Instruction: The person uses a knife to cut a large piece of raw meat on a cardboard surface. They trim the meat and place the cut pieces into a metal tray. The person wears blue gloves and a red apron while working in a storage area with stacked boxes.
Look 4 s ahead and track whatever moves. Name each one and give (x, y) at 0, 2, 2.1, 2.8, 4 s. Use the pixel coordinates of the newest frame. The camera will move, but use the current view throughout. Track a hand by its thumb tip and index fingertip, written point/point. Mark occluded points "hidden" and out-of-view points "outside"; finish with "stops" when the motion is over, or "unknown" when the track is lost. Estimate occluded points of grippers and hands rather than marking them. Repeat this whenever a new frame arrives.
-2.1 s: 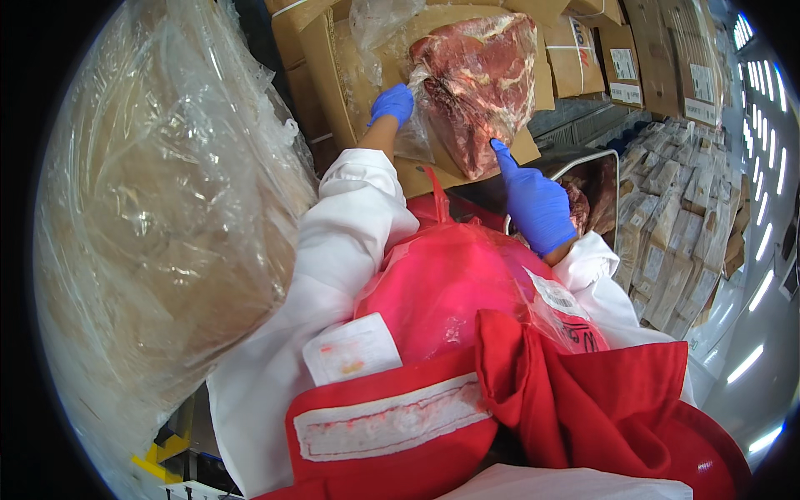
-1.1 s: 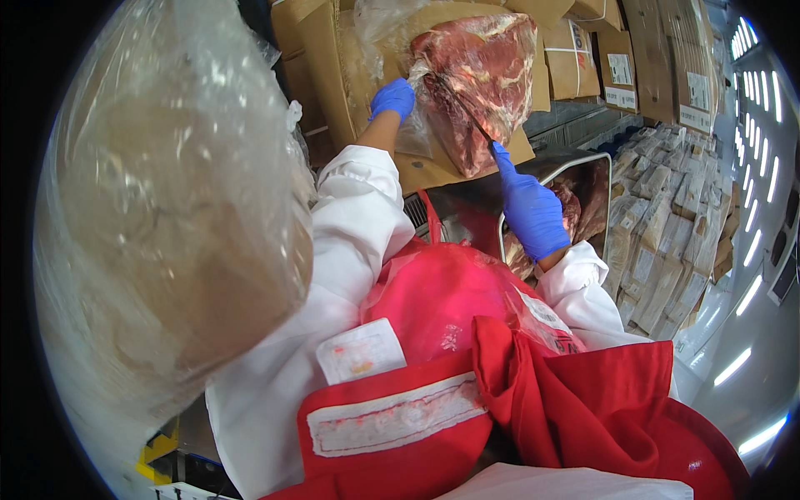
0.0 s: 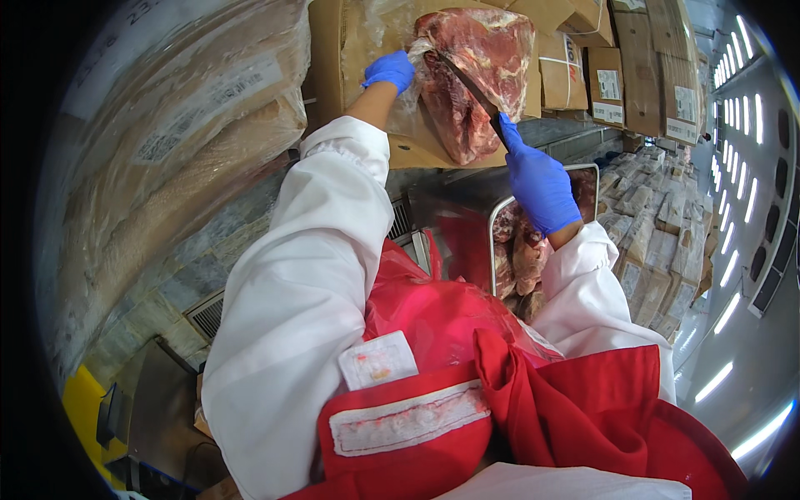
black-handled knife: (481, 100) (493, 76) (491, 82) (466, 89) (338, 55)
large piece of raw meat: (475, 79) (475, 79) (475, 79) (475, 79) (441, 89)
scrap of clear plastic wrap: (410, 90) (405, 75) (406, 75) (408, 115) (323, 90)
left hand: (406, 64)/(402, 62) (412, 43)/(407, 26) (417, 43)/(413, 25) (406, 86)/(382, 73) (343, 103)/(361, 105)
right hand: (521, 163)/(505, 116) (539, 110)/(524, 77) (534, 121)/(522, 85) (506, 128)/(503, 110) (523, 56)/(506, 58)

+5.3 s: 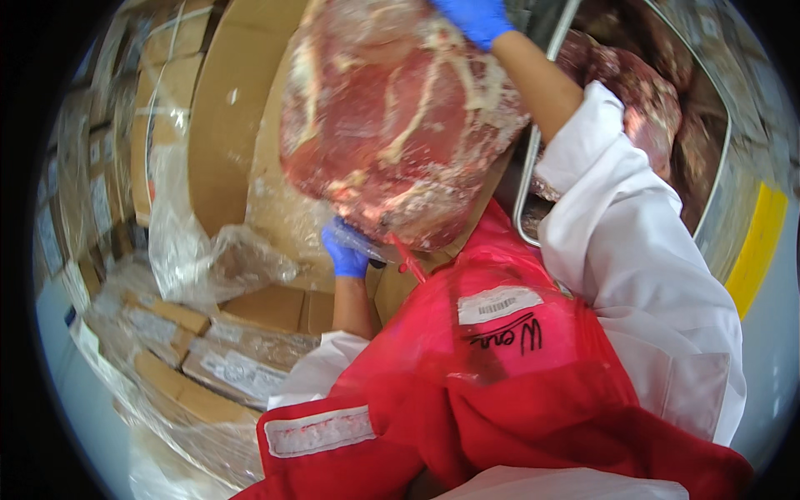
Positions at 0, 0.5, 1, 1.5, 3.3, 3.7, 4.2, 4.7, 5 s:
black-handled knife: (303, 251) (303, 251) (303, 251) (303, 251) (303, 251) (351, 162) (360, 139) (679, 266) (627, 267)
large piece of raw meat: (400, 119) (400, 155) (399, 139) (420, 93) (592, 145) stops
scrap of clear plastic wrap: (360, 240) (365, 240) hidden hidden hidden hidden (669, 188) (669, 188) (654, 183)
left hand: (346, 214)/(353, 210) (374, 216)/(391, 201) (381, 205)/(397, 196) (333, 180)/(347, 180) unknown
right hand: outside (427, 11)/(422, 30) (431, 17)/(432, 33) (487, 13)/(490, 38) (584, 141)/(570, 139) (356, 206)/(366, 198) (372, 172)/(376, 166) (655, 288)/(653, 280) (622, 306)/(622, 294)

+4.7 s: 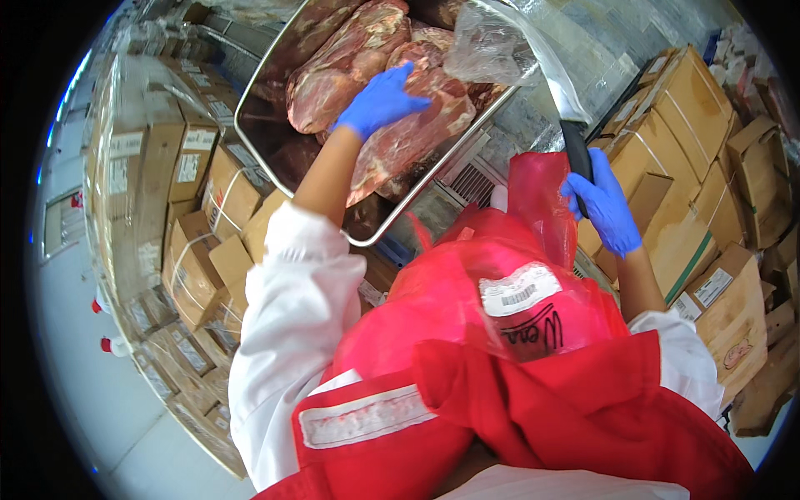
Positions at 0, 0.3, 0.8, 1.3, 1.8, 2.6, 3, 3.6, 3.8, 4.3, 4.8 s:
black-handled knife: (566, 110) (573, 154) (531, 143) (532, 140) (538, 137) (526, 145) (521, 148) (537, 138) (515, 170) (541, 124) (516, 166)
large piece of raw meat: (412, 125) (412, 125) (412, 125) (411, 130) (401, 130) (398, 139) (387, 140) (381, 164) (383, 158) (381, 156) (379, 163)
scrap of clear plastic wrap: (488, 47) (492, 57) (482, 56) (492, 67) stops
left hand: (426, 104)/(413, 64) (459, 85)/(456, 65) (455, 73)/(448, 68) (385, 112)/(383, 105) (380, 126)/(374, 122) (380, 126)/(371, 114) (360, 131)/(362, 122) (332, 175)/(345, 190) (332, 175)/(346, 190) (333, 171)/(346, 186) (331, 179)/(345, 187)
right hand: (569, 176)/(571, 159) (588, 215)/(588, 193) (574, 200)/(568, 153) (585, 185)/(568, 141) (603, 159)/(577, 125) (581, 177)/(566, 138) (568, 187)/(557, 148) (604, 157)/(574, 117) (562, 209)/(553, 168) (603, 145)/(571, 111) (562, 195)/(551, 160)

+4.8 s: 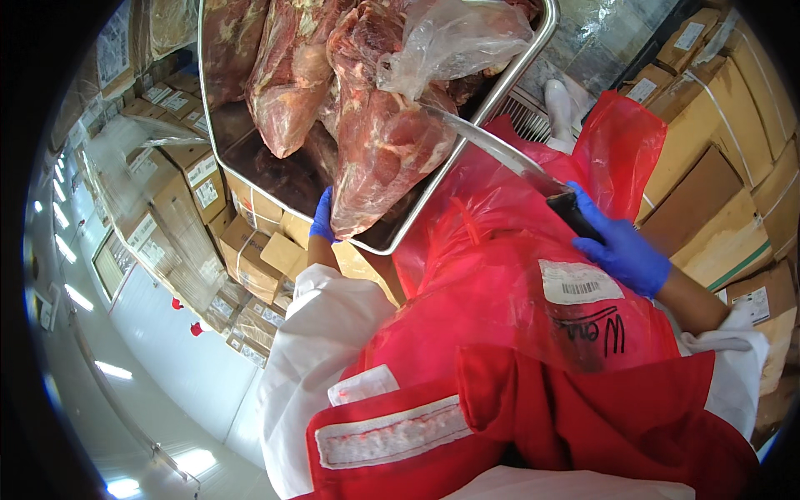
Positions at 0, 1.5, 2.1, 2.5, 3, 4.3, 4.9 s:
black-handled knife: (528, 172) (551, 111) (498, 160) (552, 134) (525, 174) (513, 152) (515, 165)
large piece of raw meat: (382, 127) (396, 116) (397, 114) (394, 118) (396, 117) (398, 116) (390, 126)
left hand: (332, 185)/(350, 184) (401, 153)/(351, 107) (402, 155)/(350, 106) (402, 154)/(351, 106) (413, 150)/(358, 103) (406, 156)/(353, 107) (410, 60)/(412, 34)
right hand: (581, 243)/(573, 182) (627, 153)/(589, 107) (550, 206)/(542, 168) (630, 189)/(599, 133) (574, 244)/(569, 189) (568, 198)/(557, 157) (570, 217)/(556, 167)

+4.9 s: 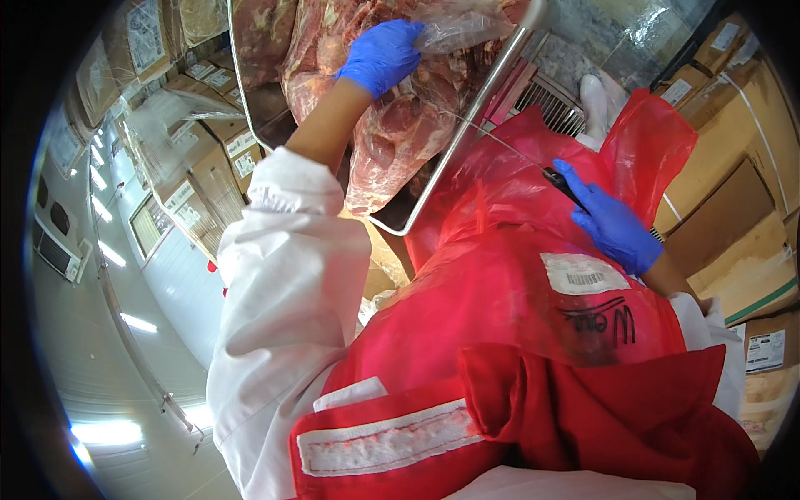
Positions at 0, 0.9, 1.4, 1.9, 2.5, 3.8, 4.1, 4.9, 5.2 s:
black-handled knife: (519, 156) (518, 136) (520, 161) (532, 106) (529, 157) (542, 126) (553, 101) (541, 129) (535, 139)
large piece of raw meat: (400, 119) (400, 119) (400, 119) (405, 105) (404, 106) (400, 106) (402, 103) (399, 100) (406, 102)
scrap of clear plastic wrap: (458, 30) (458, 20) (434, 19) (415, 38) stops
left hand: (417, 50)/(419, 24) (424, 34)/(431, 28) (406, 25)/(414, 9) (366, 158)/(356, 139) (389, 149)/(357, 119) (390, 145)/(353, 114) (396, 150)/(356, 119) (388, 145)/(354, 117) (394, 150)/(359, 121)
right hand: (576, 217)/(562, 161) (614, 238)/(579, 138) (578, 252)/(573, 179) (657, 195)/(592, 107) (580, 237)/(576, 182) (625, 195)/(586, 137) (644, 151)/(601, 99) (613, 202)/(585, 124) (606, 219)/(585, 153)

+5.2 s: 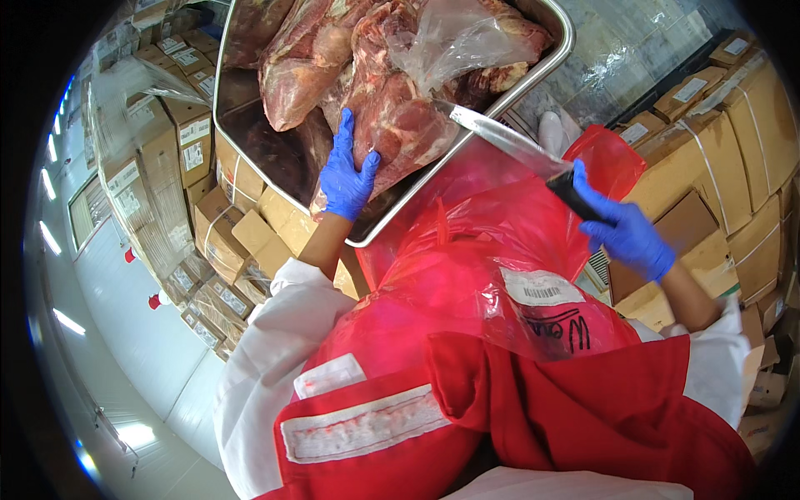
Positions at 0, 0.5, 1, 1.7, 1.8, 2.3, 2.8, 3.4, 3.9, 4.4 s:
black-handled knife: (531, 157) (485, 160) (540, 153) (505, 163) (520, 159) (552, 147) (540, 158) (520, 163) (538, 149) (495, 169)
right hand: (588, 231)/(575, 174) (511, 235)/(518, 189) (610, 251)/(588, 169) (544, 255)/(546, 186) (569, 252)/(563, 176) (638, 214)/(610, 159) (603, 226)/(586, 166) (566, 246)/(563, 179) (601, 232)/(580, 153) (520, 250)/(533, 198)

